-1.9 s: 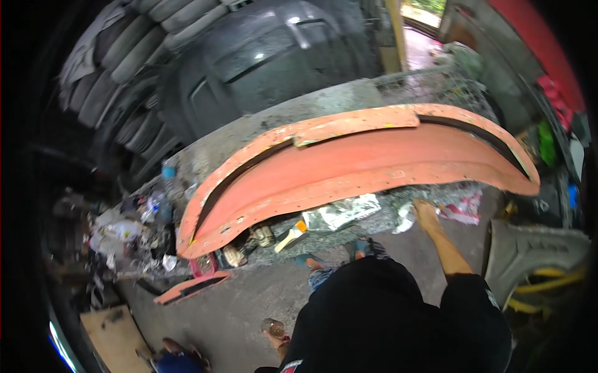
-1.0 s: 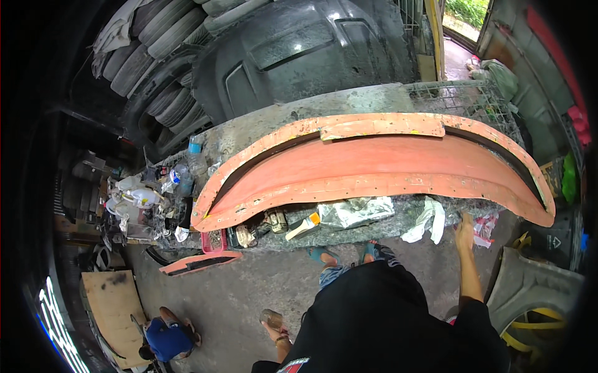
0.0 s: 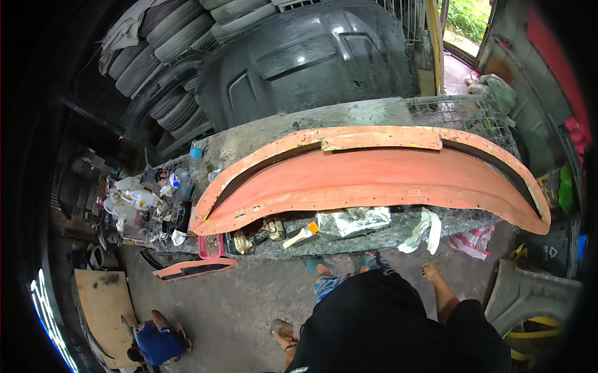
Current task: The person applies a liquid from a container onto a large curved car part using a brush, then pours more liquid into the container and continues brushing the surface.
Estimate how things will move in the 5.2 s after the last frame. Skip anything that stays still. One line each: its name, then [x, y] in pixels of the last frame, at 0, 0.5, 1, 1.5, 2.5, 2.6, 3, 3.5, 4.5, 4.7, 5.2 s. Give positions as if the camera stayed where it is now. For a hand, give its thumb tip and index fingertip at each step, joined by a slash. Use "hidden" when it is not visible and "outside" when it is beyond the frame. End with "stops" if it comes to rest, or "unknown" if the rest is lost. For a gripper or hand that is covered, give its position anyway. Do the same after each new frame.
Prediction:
clear plastic resin cup: [282, 328] [275, 323] [284, 317] [292, 311] [321, 290] [321, 290] [321, 290] [315, 294] [261, 325] [225, 328] [173, 314]
left hand: [273, 327]/[287, 328] [269, 319]/[281, 322] [281, 282]/[287, 288] [294, 294]/[297, 299] [321, 275]/[320, 281] [321, 275]/[319, 281] [321, 275]/[318, 281] [310, 293]/[306, 300] [257, 333]/[255, 331] [224, 339]/[219, 336] [172, 322]/[171, 320]
right hand: [425, 267]/[421, 268] [420, 273]/[417, 274] [430, 275]/[430, 276] [418, 353]/[418, 351] [430, 321]/[428, 322] [431, 319]/[430, 319] [442, 312]/[441, 313] [437, 310]/[439, 310] [433, 276]/[436, 275] [353, 282]/[353, 280] [169, 321]/[164, 319]

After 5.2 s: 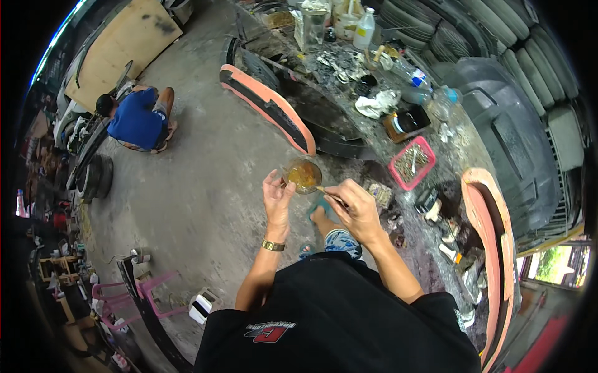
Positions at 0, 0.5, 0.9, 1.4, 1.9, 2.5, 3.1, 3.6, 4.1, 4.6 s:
clear plastic resin cup: [304, 175] [268, 106] [240, 64] [217, 50] [215, 38] [239, 29] [253, 30] [254, 32] [254, 32] [246, 7]
small wooden-handled brush: [324, 191] [268, 90] [239, 71] [208, 52] [219, 44] [235, 34] [249, 35] [250, 37] [251, 37] [241, 13]
stained gallon jug with pinkish liquid: hidden outside outside [334, 25] outside outside [263, 25] [270, 28] [262, 25] [256, 9]
left hand: [295, 184]/[275, 169] [255, 107]/[255, 111] [228, 64]/[229, 66] [211, 49]/[210, 54] [210, 37]/[210, 40] [232, 28]/[233, 31] [247, 29]/[249, 30] [250, 30]/[251, 33] [248, 29]/[250, 34] [235, 5]/[239, 9]
right hand: [331, 199]/[331, 191] [269, 104]/[266, 92] outside [332, 20]/[345, 22] outside outside [255, 22]/[263, 24] [261, 26]/[263, 29] [254, 20]/[263, 22] outside

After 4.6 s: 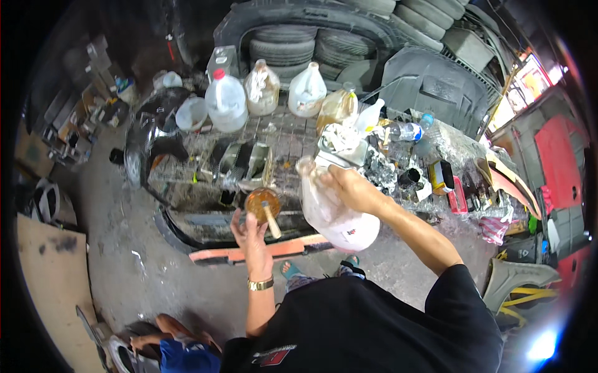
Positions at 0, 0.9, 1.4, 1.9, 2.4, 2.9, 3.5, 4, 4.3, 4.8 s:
clear plastic resin cup: [263, 204] [244, 270] [290, 239] [352, 235] [370, 222] [375, 222] [376, 224] [385, 195] [379, 176] [365, 239]
small wooden-handled brush: [271, 220] [250, 283] [295, 253] [363, 246] [380, 232] [387, 235] [387, 237] [392, 208] [384, 190] [375, 251]
stained gallon jug with pinkish liquid: [336, 210] [304, 125] stops
white plastic bottle with yellow label: [370, 117] [370, 117] [370, 117] [385, 117] [430, 196] [428, 238] [429, 242] [430, 214] [422, 148] [363, 115]
left hand: [249, 217]/[239, 210] [228, 286]/[225, 278] [281, 248]/[272, 241] [351, 245]/[329, 246] [373, 228]/[349, 225] [382, 229]/[357, 222] [381, 231]/[359, 225] [384, 201]/[362, 198] [378, 183]/[357, 181] [367, 245]/[347, 243]
right hand: [325, 177]/[335, 180] [291, 104]/[295, 106] [385, 118]/[385, 118] [396, 109]/[395, 109] [420, 184]/[420, 184] [407, 226]/[411, 224] [406, 227]/[409, 226] [418, 200]/[420, 200] [421, 130]/[421, 135] [362, 111]/[364, 113]

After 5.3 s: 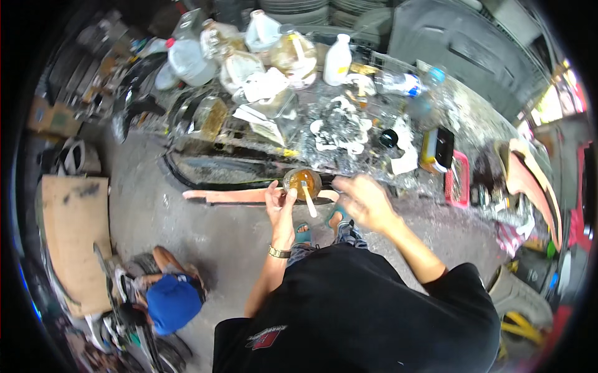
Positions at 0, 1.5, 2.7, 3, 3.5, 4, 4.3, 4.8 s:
clear plastic resin cup: [302, 184] [463, 302] [522, 276] [532, 270] [537, 263] [524, 262] [519, 262] [514, 260]
small wooden-handled brush: [308, 200] [474, 322] [529, 281] [539, 274] hidden hidden hidden [523, 262]
left hand: [293, 193]/[278, 182] [464, 303]/[465, 285] [523, 276]/[522, 264] [533, 271]/[532, 260] [538, 265]/[536, 256] [524, 264]/[522, 256] [520, 262]/[516, 255] [516, 262]/[511, 254]
right hand: [347, 193]/[344, 179] [474, 322]/[477, 320] [529, 284]/[529, 283] [539, 278]/[539, 276] [542, 273]/[542, 271] [528, 271]/[529, 269] [524, 270]/[525, 268] [523, 265]/[524, 263]

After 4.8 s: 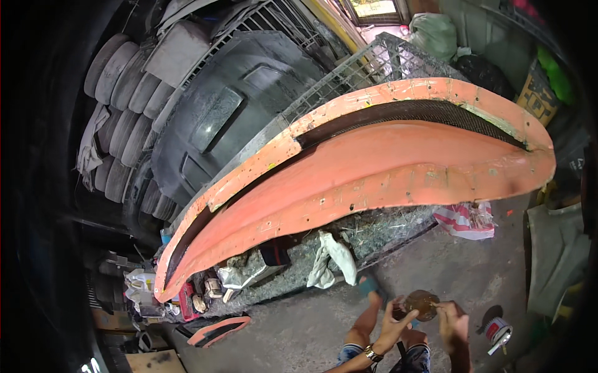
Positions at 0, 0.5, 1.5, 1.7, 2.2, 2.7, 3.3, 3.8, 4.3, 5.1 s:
clear plastic resin cup: [420, 305] [354, 328] [319, 332] [317, 331] [295, 339] [304, 361] [312, 370] [392, 365] [442, 348] [448, 333]
small wooden-handled brush: [435, 305] [343, 326] [310, 330] [298, 336] [285, 353] outside outside outside outside [458, 363]
left hand: [415, 313]/[403, 298] [346, 332]/[336, 318] [314, 336]/[310, 323] [314, 337]/[309, 324] [288, 349]/[281, 325] [291, 371]/[285, 339] outside/[295, 345] outside/[363, 341] [421, 357]/[412, 324] [440, 344]/[431, 306]
right hand: [440, 313]/[439, 309] [350, 330]/[350, 326] [313, 336]/[315, 334] [304, 337]/[305, 336] [291, 361]/[287, 356] outside outside outside outside [462, 368]/[467, 360]

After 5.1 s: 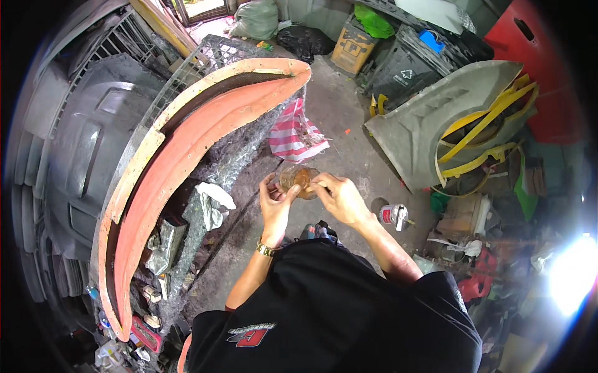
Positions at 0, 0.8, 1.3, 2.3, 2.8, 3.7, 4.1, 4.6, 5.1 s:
clear plastic resin cup: [299, 182] [300, 181] [299, 170] [227, 65] [220, 69] [228, 67] [230, 64] stops
small wooden-handled brush: [312, 185] [345, 180] [348, 167] [391, 123] [388, 109] [377, 107] stops
left hand: [297, 188]/[277, 175] [297, 186]/[279, 175] [290, 173]/[274, 163] [222, 67]/[194, 65] [217, 71]/[192, 70] [231, 70]/[198, 66] [233, 67]/[199, 61] stops
right hand: [317, 185]/[317, 181] [360, 182]/[356, 182] [363, 175]/[362, 171] [402, 128]/[401, 128] [398, 113]/[396, 114] [389, 109]/[387, 111] stops

